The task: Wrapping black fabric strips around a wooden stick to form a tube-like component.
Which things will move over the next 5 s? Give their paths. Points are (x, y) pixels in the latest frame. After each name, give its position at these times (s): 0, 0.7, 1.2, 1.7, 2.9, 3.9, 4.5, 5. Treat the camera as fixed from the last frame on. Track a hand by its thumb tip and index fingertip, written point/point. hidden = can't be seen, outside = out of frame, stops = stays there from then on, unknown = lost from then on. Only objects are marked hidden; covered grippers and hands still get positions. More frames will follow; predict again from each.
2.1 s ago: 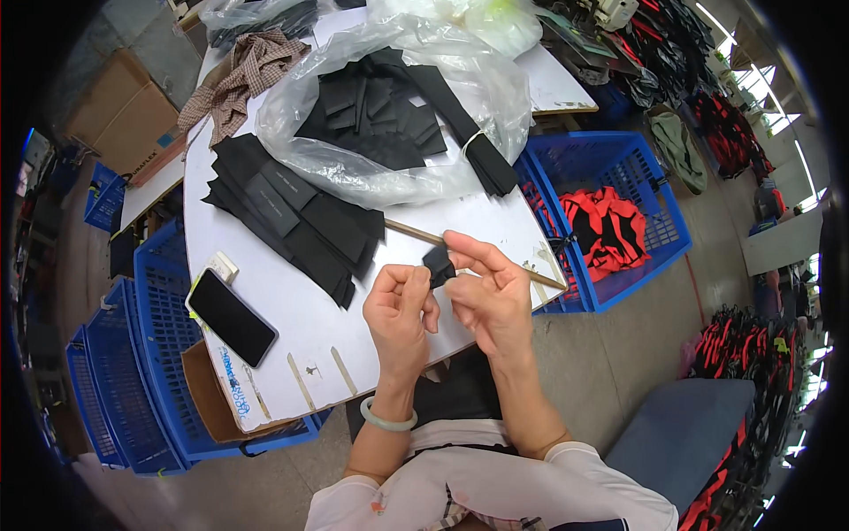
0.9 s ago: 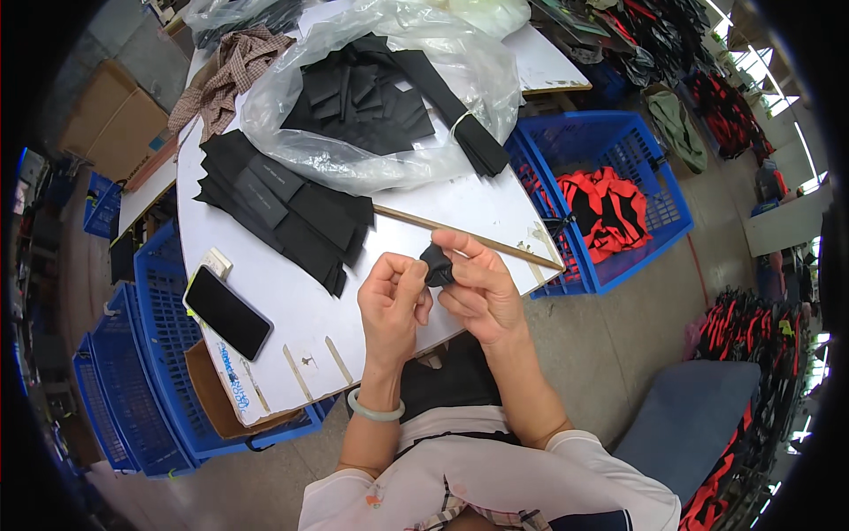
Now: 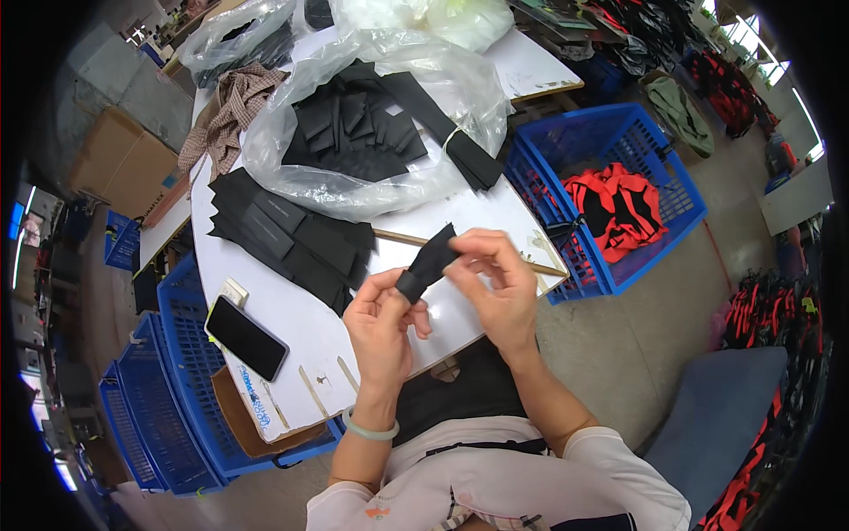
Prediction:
short black fabric sleeve: (427, 263) (441, 263) (431, 271) (436, 275) (422, 311) (396, 297) (373, 311) (384, 284)
left hand: (403, 289)/(409, 273) (429, 296)/(426, 265) (404, 287)/(427, 266) (392, 266)/(407, 247) (401, 270)/(412, 305) (357, 266)/(402, 292) (415, 309)/(414, 340) (369, 242)/(395, 272)
right hand: (449, 271)/(458, 246) (458, 252)/(476, 250) (456, 271)/(444, 259) (448, 283)/(426, 308) (410, 321)/(423, 358) (413, 292)/(415, 288) (411, 334)/(414, 338) (424, 320)/(395, 290)

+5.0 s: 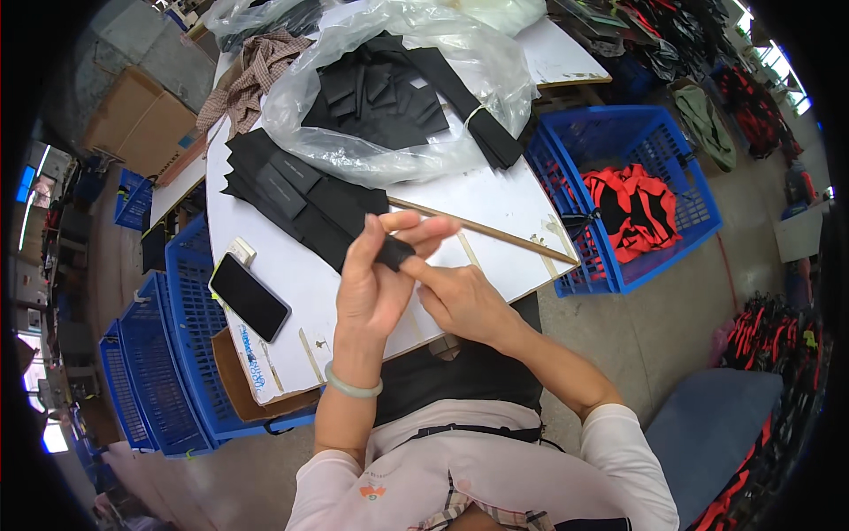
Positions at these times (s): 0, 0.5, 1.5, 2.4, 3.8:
short black fabric sleeve: (393, 251) (389, 266) (328, 226) (337, 238) (369, 194)
wooden stick: (483, 230) (483, 230) (483, 230) (450, 287) (421, 238)
left hand: (381, 206)/(405, 238) (368, 218)/(382, 249) (311, 195)/(333, 218) (323, 200)/(334, 246) (356, 203)/(374, 199)
right hand: (429, 293)/(403, 259) (436, 318)/(409, 282) (469, 247)/(470, 218) (526, 330)/(534, 322) (473, 325)/(458, 341)

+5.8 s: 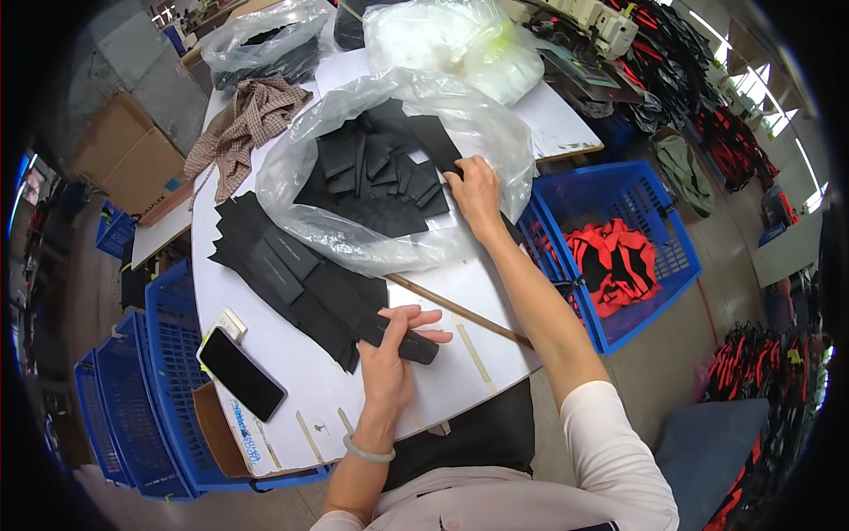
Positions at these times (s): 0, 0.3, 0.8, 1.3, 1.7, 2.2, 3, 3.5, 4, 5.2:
short black fabric sleeve: (401, 340) (402, 332) (448, 340) (422, 384) (408, 381) (397, 371) (382, 365) (382, 369) (425, 394) (466, 366)
long black fabric strip: (454, 166) (455, 153) (515, 253) (456, 364) (465, 360) (465, 390) (421, 390) (426, 406) (430, 388) (466, 353)
left hand: (408, 314)/(416, 303) (413, 309)/(426, 305) (492, 320)/(507, 270) (440, 365)/(440, 336) (402, 350)/(417, 357) (380, 332)/(394, 349) (389, 325)/(394, 341) (395, 332)/(402, 342) (465, 388)/(462, 380) (463, 382)/(470, 390)
right hand: (450, 174)/(458, 162) (462, 169)/(465, 166) (517, 256)/(528, 245) (445, 375)/(454, 347) (465, 361)/(469, 359) (460, 385)/(472, 388) (427, 392)/(426, 379) (426, 416)/(423, 384) (431, 404)/(428, 379) (462, 311)/(461, 314)

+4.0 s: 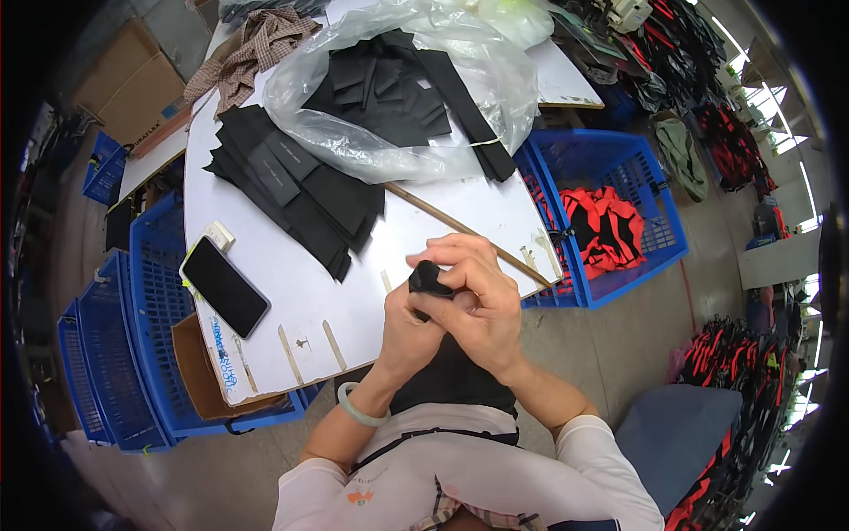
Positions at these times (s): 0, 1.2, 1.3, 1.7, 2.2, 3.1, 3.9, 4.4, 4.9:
short black fabric sleeve: (424, 285) (463, 273) (454, 259) (286, 167) (274, 169) stops
long black fabric strip: (430, 281) (463, 260) (454, 249) (291, 185) (285, 191) stops
short black fabric sleeve: hidden hidden hidden hidden hidden hidden (458, 95) (410, 205) (417, 219)
left hand: (463, 292)/(459, 285) (458, 294)/(464, 306) (447, 296)/(450, 303) (292, 187)/(266, 171) (290, 210)/(267, 196) (417, 247)/(418, 236) (406, 206)/(396, 179) (393, 201)/(403, 200) (409, 217)/(417, 213)
right hand: (427, 306)/(428, 272) (461, 220)/(460, 226) (456, 215)/(445, 222) (486, 182)/(476, 182) (463, 125)/(478, 116) (404, 157)/(411, 133) (473, 127)/(485, 125) (449, 229)/(444, 202) (460, 228)/(451, 198)

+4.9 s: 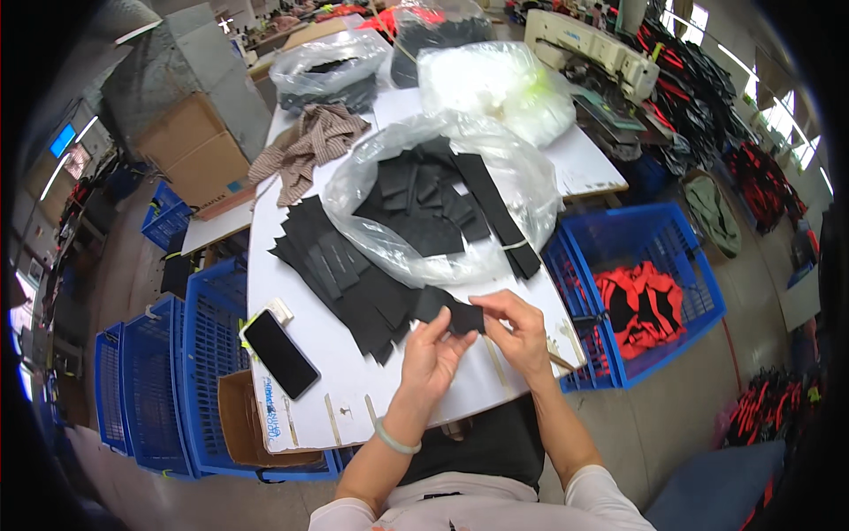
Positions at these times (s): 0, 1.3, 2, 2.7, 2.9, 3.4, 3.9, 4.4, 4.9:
short black fabric sleeve: (450, 312) (464, 311) (446, 301) (472, 320) (470, 319) (473, 331) (461, 328) (468, 349) (481, 337)
left hand: (443, 310)/(451, 306) (466, 327)/(464, 324) (440, 324)/(444, 320) (457, 328)/(467, 330) (462, 329)/(469, 334) (465, 332)/(461, 347) (460, 329)/(452, 347) (457, 342)/(453, 362) (465, 350)/(468, 340)
right hand: (485, 320)/(477, 295) (485, 319)/(480, 309) (453, 322)/(458, 331) (489, 322)/(491, 312) (486, 318)/(485, 303) (489, 346)/(484, 323) (470, 350)/(464, 309) (490, 350)/(471, 327) (490, 350)/(492, 332)

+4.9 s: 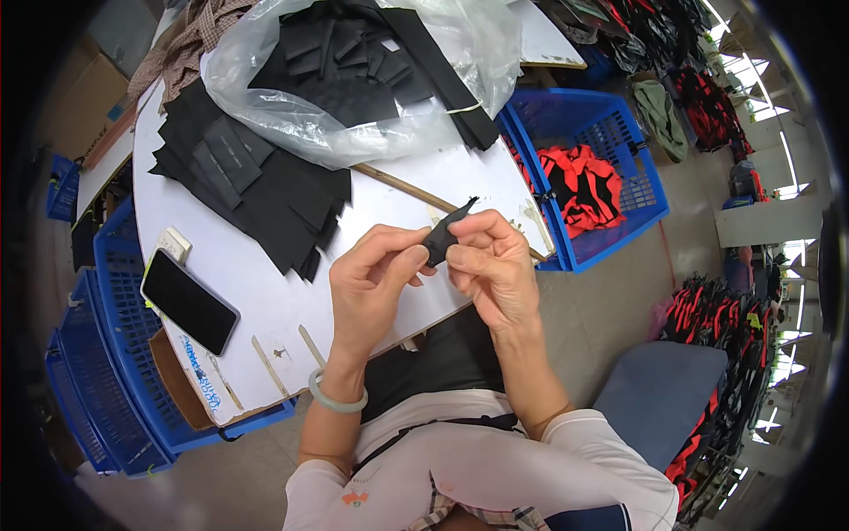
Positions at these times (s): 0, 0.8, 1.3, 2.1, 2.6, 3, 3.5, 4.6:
short black fabric sleeve: (444, 235) (456, 245) (453, 238) (460, 238) (455, 246) (461, 255) (451, 260) (397, 269)
left hand: (424, 255)/(426, 240) (418, 258)/(426, 238) (440, 270)/(443, 252) (427, 252)/(446, 231) (440, 257)/(451, 235) (419, 264)/(441, 236) (410, 260)/(432, 243) (403, 262)/(403, 290)
right hand: (459, 252)/(458, 226) (470, 270)/(480, 246) (460, 265)/(467, 243) (498, 230)/(503, 211) (480, 242)/(490, 235) (499, 244)/(491, 243) (481, 279)/(456, 276) (405, 293)/(406, 339)

